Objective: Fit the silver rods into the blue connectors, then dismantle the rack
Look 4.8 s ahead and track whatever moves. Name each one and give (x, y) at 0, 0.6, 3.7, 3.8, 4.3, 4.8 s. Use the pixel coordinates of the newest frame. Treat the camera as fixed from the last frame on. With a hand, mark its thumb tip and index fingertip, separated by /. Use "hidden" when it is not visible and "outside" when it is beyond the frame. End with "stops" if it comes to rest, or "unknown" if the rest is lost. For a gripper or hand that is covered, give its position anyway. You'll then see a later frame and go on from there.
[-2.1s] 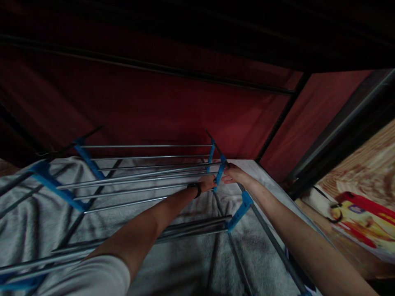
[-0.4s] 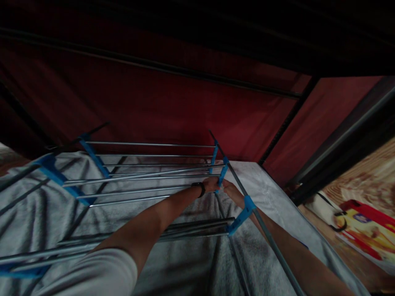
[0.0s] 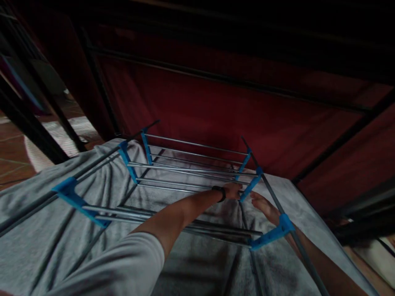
silver rod: (191, 171) (182, 169) (178, 168) (179, 167) (183, 166) (184, 166)
left hand: (239, 199)/(241, 193) (231, 188)/(237, 184) (123, 143)/(132, 149) stops
right hand: (250, 201)/(246, 193) (255, 192)/(249, 182) (164, 165)/(157, 162) (163, 164)/(156, 160) (159, 161)/(155, 160) (158, 162)/(155, 160)

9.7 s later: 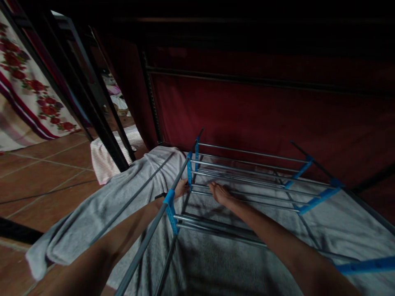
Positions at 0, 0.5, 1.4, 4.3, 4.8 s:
right hand: (212, 191)/(209, 192) (211, 188)/(209, 190) (207, 187)/(209, 187) (200, 185)/(201, 184) (202, 194)/(200, 194)

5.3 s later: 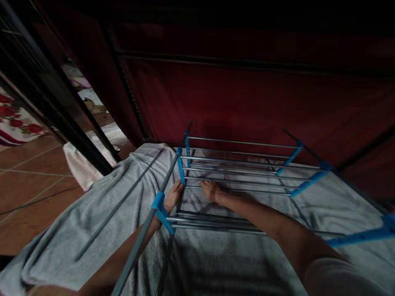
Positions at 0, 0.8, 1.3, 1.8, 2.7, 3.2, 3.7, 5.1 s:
right hand: (204, 189)/(201, 188) (192, 188)/(192, 188) (194, 190)/(194, 190) unknown

